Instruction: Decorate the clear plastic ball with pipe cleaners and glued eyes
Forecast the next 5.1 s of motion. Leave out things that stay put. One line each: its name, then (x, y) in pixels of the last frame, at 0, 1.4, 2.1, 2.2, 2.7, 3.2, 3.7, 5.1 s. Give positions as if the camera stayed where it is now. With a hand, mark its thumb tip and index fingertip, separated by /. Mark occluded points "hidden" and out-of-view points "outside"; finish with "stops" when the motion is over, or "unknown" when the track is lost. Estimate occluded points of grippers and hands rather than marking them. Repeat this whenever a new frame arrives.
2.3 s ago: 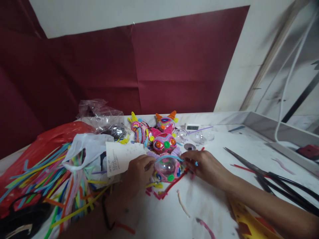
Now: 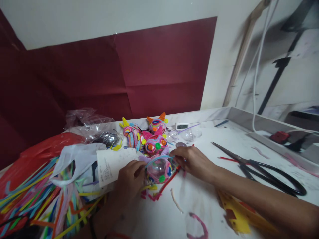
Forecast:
clear plastic ball with lilac ears and blue eyes: (159, 169) (160, 170) (170, 179) (172, 183) (169, 181) (171, 179) (172, 178) (174, 186)
light blue pipe cleaner: (163, 157) (172, 149) (173, 153) (172, 154) (178, 155) (197, 164) (212, 170) (195, 180)
left hand: (142, 168)/(148, 166) (155, 184)/(147, 169) (159, 185)/(154, 170) (158, 186)/(154, 170) (168, 202)/(161, 165) (171, 197)/(168, 161) (173, 197)/(172, 161) (183, 210)/(167, 168)
right hand: (178, 158)/(169, 159) (180, 166)/(185, 168) (181, 172)/(186, 171) (180, 173)/(185, 171) (188, 173)/(192, 173) (212, 184)/(216, 187) (238, 196)/(240, 202) (227, 186)/(218, 182)

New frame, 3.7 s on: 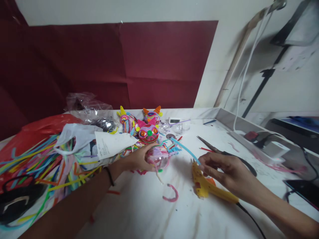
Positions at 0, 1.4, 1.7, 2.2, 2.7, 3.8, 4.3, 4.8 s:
clear plastic ball with lilac ears and blue eyes: (158, 157) (158, 161) (155, 162) (153, 165) (153, 167) (154, 167) stops
light blue pipe cleaner: (187, 149) (174, 158) (171, 158) (165, 158) (160, 157) (159, 153) stops
left hand: (155, 170)/(159, 145) (161, 177)/(154, 149) (159, 176)/(152, 150) (157, 179)/(151, 151) (156, 179)/(152, 152) (146, 165)/(151, 152) (148, 164)/(151, 152) (148, 160)/(151, 148)
right hand: (200, 166)/(202, 171) (195, 161)/(191, 160) (193, 160)/(188, 159) (188, 156)/(181, 154) (183, 149)/(177, 150) (179, 148)/(175, 146) (182, 146)/(175, 147) (182, 151)/(174, 152)

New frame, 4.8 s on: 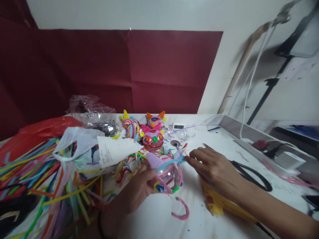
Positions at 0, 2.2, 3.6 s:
clear plastic ball with lilac ears and blue eyes: (166, 177) (133, 173) (139, 165)
light blue pipe cleaner: (171, 162) (148, 157) (148, 150)
left hand: (157, 169)/(160, 155) (125, 166)/(139, 168) (133, 157)/(146, 155)
right hand: (195, 160)/(185, 161) (184, 172)/(185, 168) (177, 169)/(174, 167)

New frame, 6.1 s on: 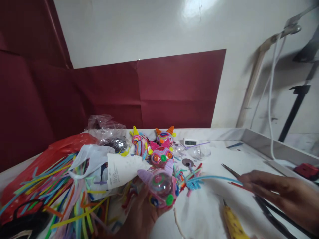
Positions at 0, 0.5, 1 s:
clear plastic ball with lilac ears and blue eyes: (161, 187) (153, 181) (149, 180)
light blue pipe cleaner: (213, 177) (220, 191) (220, 191)
left hand: (150, 186)/(152, 179) (143, 183)/(144, 172) (137, 182)/(138, 172)
right hand: (246, 181)/(242, 183) (213, 223)/(196, 212) unknown

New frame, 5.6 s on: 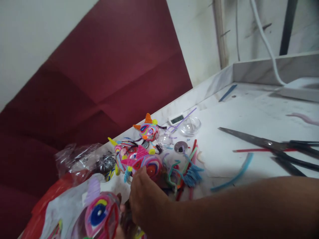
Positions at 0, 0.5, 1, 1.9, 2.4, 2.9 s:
clear plastic ball with lilac ears and blue eyes: hidden (102, 221) (112, 229) outside hidden hidden
right hand: (132, 211)/(131, 199) (143, 204)/(138, 193) outside unknown

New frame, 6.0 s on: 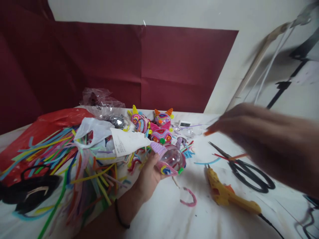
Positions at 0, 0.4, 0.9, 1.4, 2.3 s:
clear plastic ball with lilac ears and blue eyes: (170, 161) (172, 164) (170, 164) (169, 160) (178, 171)
orange pipe cleaner: hidden (198, 150) (205, 145) (223, 138) hidden
left hand: (159, 153)/(163, 144) (160, 156)/(163, 145) (162, 158)/(163, 145) (160, 157)/(160, 144) (169, 174)/(167, 154)

